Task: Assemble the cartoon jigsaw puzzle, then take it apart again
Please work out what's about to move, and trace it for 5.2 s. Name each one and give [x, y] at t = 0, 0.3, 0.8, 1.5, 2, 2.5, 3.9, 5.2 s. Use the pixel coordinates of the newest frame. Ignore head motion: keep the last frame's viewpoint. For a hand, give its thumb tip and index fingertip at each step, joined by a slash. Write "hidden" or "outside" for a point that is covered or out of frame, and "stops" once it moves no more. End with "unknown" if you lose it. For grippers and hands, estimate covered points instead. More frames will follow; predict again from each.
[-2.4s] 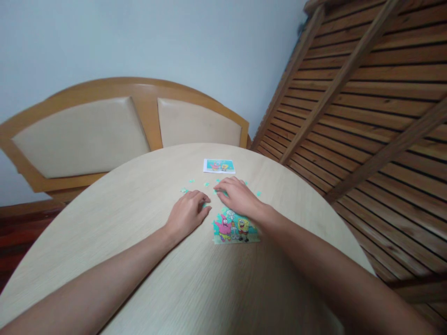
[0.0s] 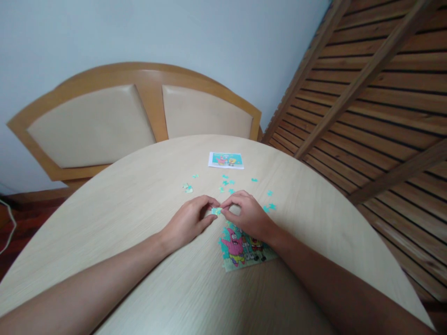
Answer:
partly assembled cartoon jigsaw puzzle: [245, 247] [245, 247] [245, 243] [242, 238] stops
left hand: [215, 216]/[219, 208] [215, 217]/[223, 214] [217, 216]/[221, 212] [217, 214]/[221, 210] [217, 213]/[220, 212] [217, 217]/[221, 220] [215, 219]/[223, 218] [215, 223]/[219, 222]
right hand: [224, 210]/[221, 209] [223, 209]/[221, 210] [234, 250]/[227, 216] [239, 264]/[231, 224] [238, 261]/[232, 222] [239, 257]/[235, 219] [238, 204]/[234, 197] [225, 185]/[219, 184]

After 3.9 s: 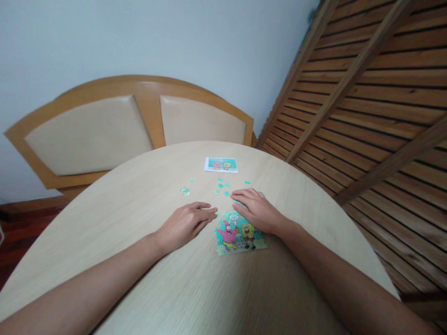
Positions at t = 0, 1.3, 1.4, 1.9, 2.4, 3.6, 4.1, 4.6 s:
pale turquoise puzzle piece: [192, 181] [192, 181] [192, 181] [191, 183] [221, 202] [223, 204] [219, 211] [219, 213]
left hand: [211, 219]/[219, 219] [212, 223]/[215, 223] stops
right hand: [233, 205]/[229, 199] [220, 188]/[214, 187] [214, 184]/[208, 184] [196, 186]/[194, 186] [223, 204]/[221, 203] [224, 208]/[224, 204] [223, 212]/[219, 212] [223, 215]/[221, 215]

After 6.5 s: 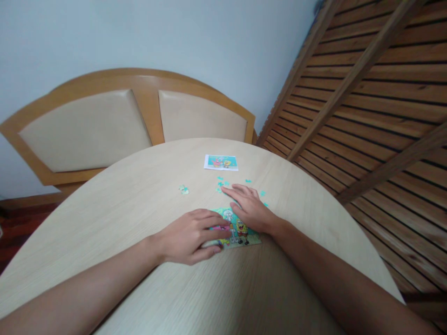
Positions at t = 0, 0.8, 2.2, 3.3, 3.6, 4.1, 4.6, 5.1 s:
partly assembled cartoon jigsaw puzzle: [233, 229] [229, 228] [224, 225] [225, 224] [224, 225] [225, 224] [223, 220] [220, 212]
turquoise puzzle piece: [219, 191] [220, 190] [232, 201] [231, 205] [230, 205] [229, 207] hidden hidden
left hand: [220, 248]/[231, 236] [221, 250]/[229, 242] [219, 242]/[224, 238] [218, 241]/[224, 239] [217, 240]/[223, 238] [218, 241]/[223, 238] [218, 238]/[222, 234] [217, 234]/[226, 223]
right hand: [231, 204]/[221, 190] [224, 202]/[216, 197] [232, 203]/[230, 197] [233, 204]/[230, 204] [232, 205]/[229, 205] [230, 206]/[229, 208] [239, 201]/[234, 192] [248, 189]/[250, 179]

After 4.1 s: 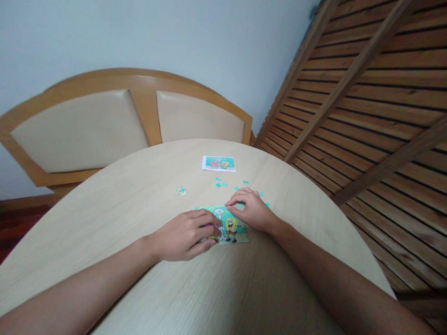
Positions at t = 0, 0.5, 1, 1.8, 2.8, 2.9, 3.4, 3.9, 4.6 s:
partly assembled cartoon jigsaw puzzle: [222, 225] [220, 221] [218, 213] stops
turquoise puzzle piece: [246, 182] [246, 182] [246, 182] [247, 190] [227, 196] [221, 200] [213, 210] [213, 209] hidden
left hand: [215, 242]/[221, 239] [215, 239]/[220, 235] [214, 235]/[223, 224] [203, 211]/[209, 207] [206, 209]/[210, 206] [209, 210]/[211, 206] [211, 210]/[212, 212] [211, 212]/[211, 210] [213, 214]/[216, 211]
right hand: [227, 207]/[227, 209] [236, 202]/[231, 193] [246, 190]/[247, 180] [249, 192]/[245, 190] [226, 199]/[224, 197] [220, 204]/[218, 202] [216, 211]/[213, 208] [216, 214]/[212, 207] [227, 202]/[221, 200]

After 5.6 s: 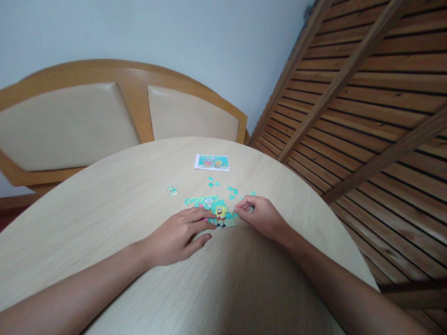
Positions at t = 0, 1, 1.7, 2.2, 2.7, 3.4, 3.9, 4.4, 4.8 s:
partly assembled cartoon jigsaw puzzle: [211, 213] [211, 213] [212, 214] [216, 220] [220, 226] [222, 229] stops
turquoise puzzle piece: [244, 199] [244, 199] [245, 199] [244, 201] [243, 201] [244, 204] [237, 206] [244, 205] [244, 205]
left hand: [209, 237]/[219, 231] [208, 236]/[218, 231] [208, 237]/[218, 232] [209, 246]/[222, 239] [208, 250]/[222, 248] [210, 251]/[222, 249] [209, 251]/[222, 250] [208, 241]/[219, 243] [201, 218]/[210, 213]
right hand: [236, 210]/[236, 212] [265, 186]/[263, 187] [246, 199]/[245, 199] [245, 201]/[244, 201] [245, 202]/[243, 201] [243, 205]/[243, 205] [240, 204]/[235, 204] [254, 190]/[251, 190] [246, 195]/[240, 189]

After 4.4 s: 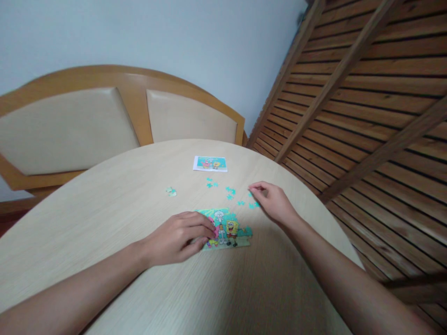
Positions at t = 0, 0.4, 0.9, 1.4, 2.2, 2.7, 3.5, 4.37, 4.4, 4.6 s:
turquoise puzzle piece: [216, 184] [216, 184] [216, 184] [218, 185] [232, 204] [229, 204] [229, 206] hidden hidden hidden
left hand: [207, 240]/[217, 242] [200, 218]/[208, 213] [205, 238]/[216, 237] stops
right hand: [252, 190]/[248, 190] [243, 195]/[238, 189] [237, 198]/[232, 194] [222, 192]/[215, 187] [236, 206]/[232, 202] [233, 205]/[228, 202] [231, 210]/[227, 207] [243, 192]/[239, 193] [247, 188]/[243, 188] [262, 183]/[256, 180]

